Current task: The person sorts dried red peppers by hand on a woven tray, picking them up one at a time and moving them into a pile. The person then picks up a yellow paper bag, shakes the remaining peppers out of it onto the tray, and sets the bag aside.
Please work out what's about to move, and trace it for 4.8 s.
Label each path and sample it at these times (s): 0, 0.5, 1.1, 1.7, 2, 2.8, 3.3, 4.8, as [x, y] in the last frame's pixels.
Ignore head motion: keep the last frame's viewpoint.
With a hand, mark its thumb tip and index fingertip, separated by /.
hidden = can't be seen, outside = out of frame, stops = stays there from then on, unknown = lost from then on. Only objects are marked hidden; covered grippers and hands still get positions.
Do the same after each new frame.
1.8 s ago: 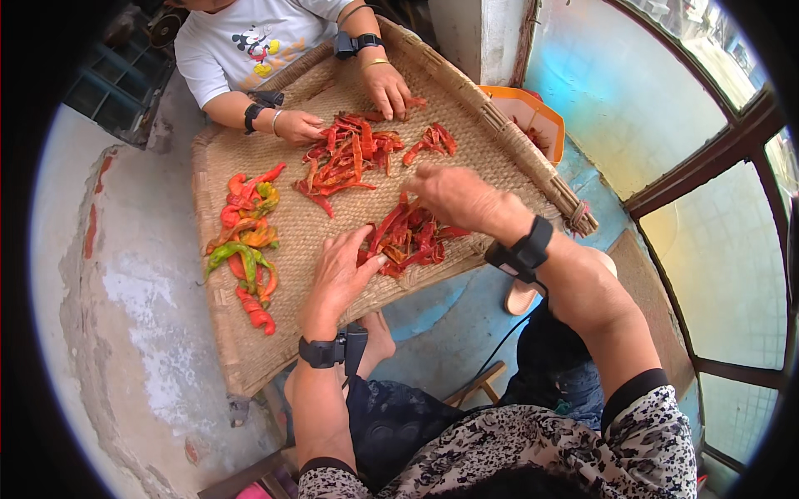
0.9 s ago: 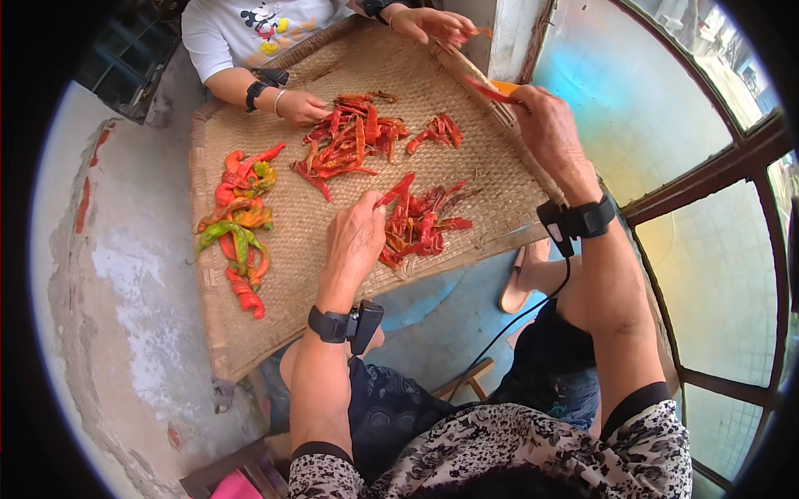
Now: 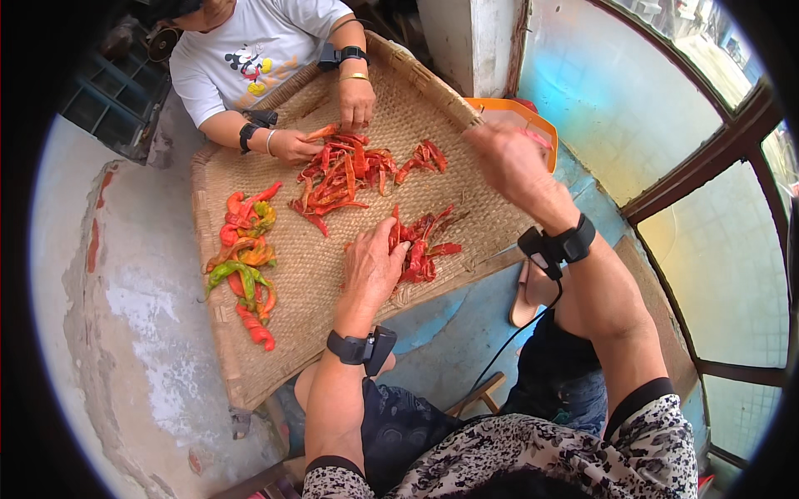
long wrinkled red pepper: [396, 227] [388, 212] [392, 204] [401, 195] [386, 197] [377, 197] [394, 197] hidden
curved red dried pepper: hidden hidden [435, 200] [431, 161] [429, 142] hidden hidden hidden
left hand: [404, 243]/[392, 218] [379, 229]/[378, 214] [380, 223]/[380, 216] [388, 222]/[388, 215] [376, 220]/[374, 214] [368, 220]/[366, 214] [385, 219]/[382, 217] [398, 237]/[400, 225]
right hand: [485, 148]/[473, 134] [454, 200]/[455, 198] [480, 136]/[479, 131] [436, 196]/[441, 192] [445, 153]/[443, 152] [439, 164]/[438, 159] [395, 192]/[400, 202] [459, 161]/[460, 158]

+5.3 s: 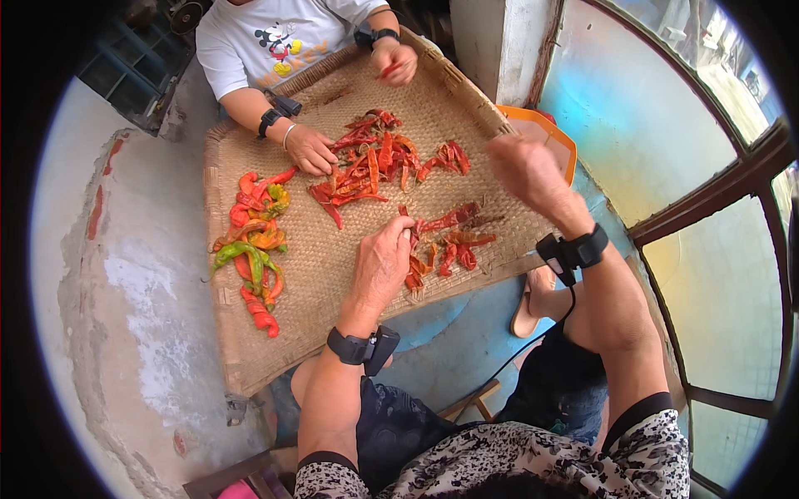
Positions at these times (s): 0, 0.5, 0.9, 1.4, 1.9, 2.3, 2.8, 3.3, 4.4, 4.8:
dark red dried pepper: [434, 223] [397, 209] [411, 220] [412, 231] [416, 224] [428, 227] [434, 229] [430, 232] [424, 228] [413, 224]
tapered red dried pepper: hidden hidden [443, 226] [440, 222] [444, 194] hidden hidden hidden hidden hidden
brownish orange dried pepper: hidden hidden hidden hidden hidden hidden hidden hidden [446, 231] [445, 180]
left hand: [405, 230]/[407, 221] [398, 228]/[397, 223] [407, 236]/[408, 231] [408, 241]/[399, 240] [409, 236]/[403, 235] [416, 238]/[412, 234] [417, 234]/[415, 227] [415, 239]/[412, 235] [411, 232]/[407, 230] [401, 230]/[394, 228]
right hand: [501, 157]/[494, 146] [453, 228]/[460, 204] [457, 223]/[463, 207] [451, 230]/[463, 208] [460, 189]/[467, 186] [478, 158]/[476, 148] [489, 146]/[487, 140] [482, 213]/[485, 210] [464, 220]/[468, 214] [470, 176]/[477, 172]

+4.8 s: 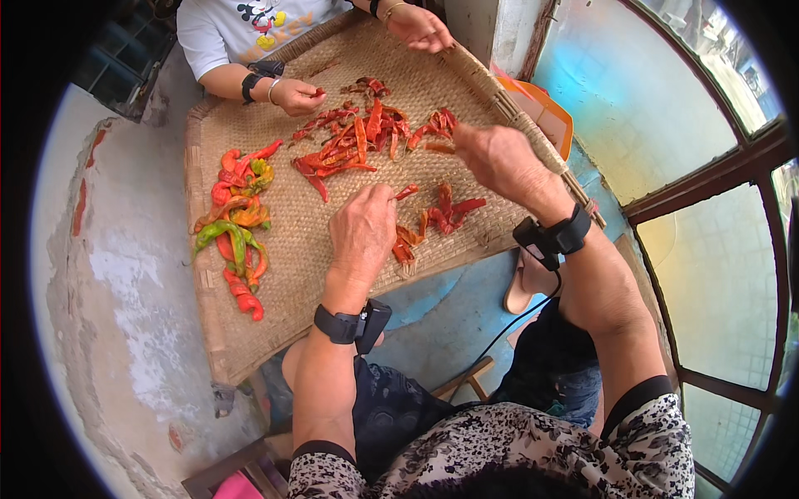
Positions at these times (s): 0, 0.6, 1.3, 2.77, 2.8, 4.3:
bunch of red dried peppers: [452, 211] [445, 213] [474, 146] hidden hidden hidden
thin orange dried pepper: hidden hidden hidden [416, 220] [416, 220] [410, 180]
left hand: [393, 199]/[386, 197] [394, 198]/[386, 197] [396, 198]/[392, 195] [392, 200]/[388, 198] [395, 200]/[389, 199] [369, 234]/[381, 216]
right hand: [466, 143]/[474, 139] [456, 201]/[443, 192] [478, 142]/[483, 138] [450, 177]/[440, 145] [443, 185]/[433, 156] [442, 178]/[449, 174]

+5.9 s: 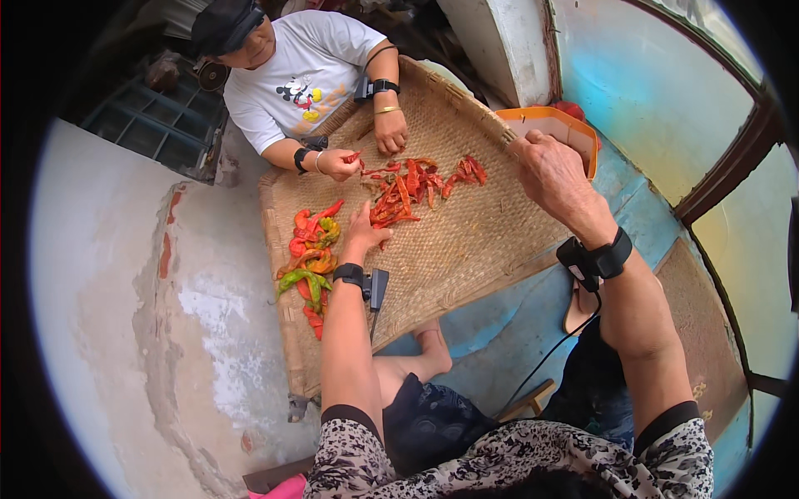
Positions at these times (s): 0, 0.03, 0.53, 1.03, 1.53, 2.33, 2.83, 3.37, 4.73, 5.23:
long bright red pepper: hidden hidden [459, 218] [460, 223] [440, 221] [430, 239] [436, 193] hidden hidden hidden
red dried pepper: hidden hidden hidden hidden hidden hidden hidden hidden [451, 206] [524, 119]
left hand: [385, 226]/[362, 196] [387, 225]/[367, 197] [436, 223]/[432, 203] [440, 217]/[440, 202] [426, 208]/[427, 199] [414, 207]/[409, 193] [398, 205]/[393, 190] [437, 207]/[438, 189] [443, 210]/[437, 197] [436, 227]/[435, 204]
right hand: [525, 163]/[517, 148] [523, 163]/[516, 150] [504, 182]/[506, 178] [476, 220]/[481, 210] [443, 228]/[447, 211] [508, 132]/[512, 118] [455, 215]/[459, 211] [445, 198]/[454, 211] [476, 199]/[474, 195] [535, 122]/[538, 111]

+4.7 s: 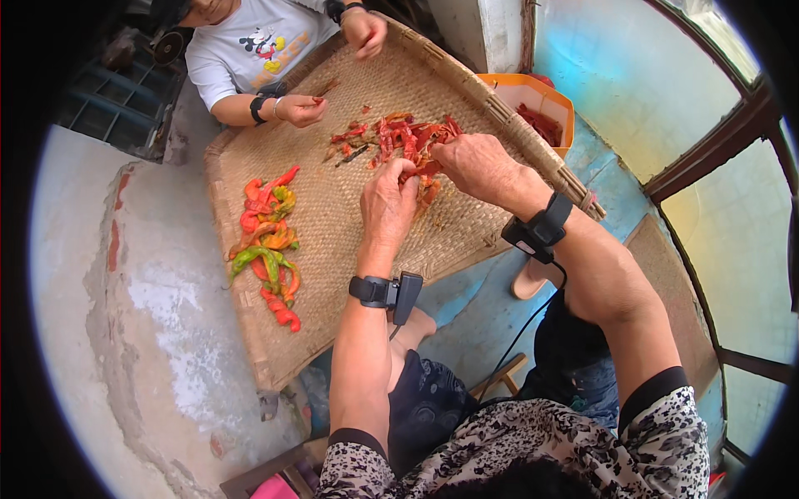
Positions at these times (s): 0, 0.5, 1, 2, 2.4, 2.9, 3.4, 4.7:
red dried pepper: [423, 170] [507, 82] hidden hidden hidden hidden hidden hidden
red pepper with pale tip: hidden hidden hidden [398, 211] [407, 198] [432, 208] [408, 191] [405, 194]
left hand: [414, 174]/[407, 160] [402, 195]/[402, 170] [413, 187]/[412, 180] [395, 220]/[390, 198] [404, 207]/[398, 195] [422, 213]/[424, 196] [408, 195]/[400, 188] [405, 201]/[395, 194]
right hand: [452, 162]/[449, 158] [519, 87]/[521, 76] [456, 173]/[439, 159] [463, 132]/[462, 127] [484, 126]/[478, 120] [470, 166]/[464, 161] [477, 164]/[471, 161] [452, 180]/[443, 174]

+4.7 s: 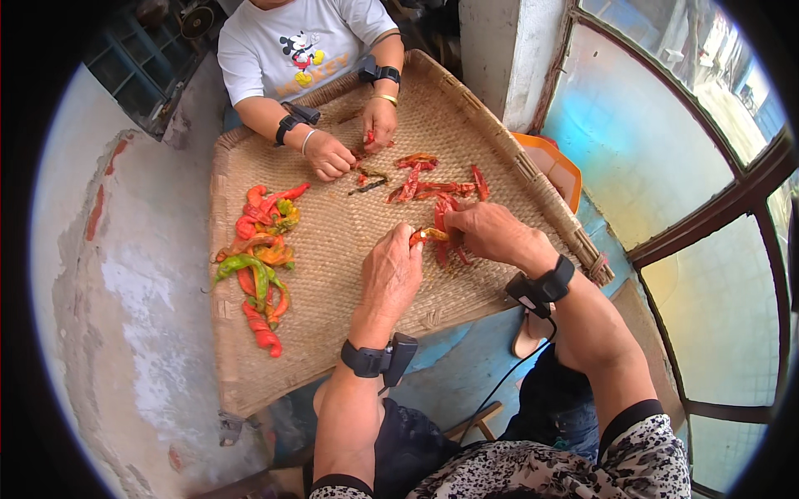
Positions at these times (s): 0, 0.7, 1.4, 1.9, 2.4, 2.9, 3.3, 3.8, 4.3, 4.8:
red pepper with pale tip: [419, 235] [443, 247] [440, 251] [438, 254] [444, 252] [441, 252] [435, 254] [432, 251] [448, 257] [442, 263]
long red dried pepper: hidden hidden [448, 223] [522, 136] hidden hidden hidden hidden hidden hidden
orange dried pepper: hidden [501, 170] [501, 170] [501, 170] [509, 159] [517, 148] hidden hidden hidden hidden
left hand: [419, 242]/[410, 233] [438, 251]/[433, 241] [432, 255]/[425, 247] [429, 257]/[425, 250] [435, 256]/[430, 248] [429, 257]/[426, 247] [426, 258]/[422, 250] [423, 256]/[417, 248] [435, 260]/[440, 244] [429, 265]/[434, 250]
right hand: [464, 228]/[456, 220] [508, 159]/[507, 146] [456, 213]/[455, 204] [524, 134]/[529, 121] [499, 177]/[490, 169] [514, 150]/[518, 145] [460, 203]/[449, 185] [454, 207]/[442, 199] [492, 195]/[487, 189] [491, 203]/[490, 200]

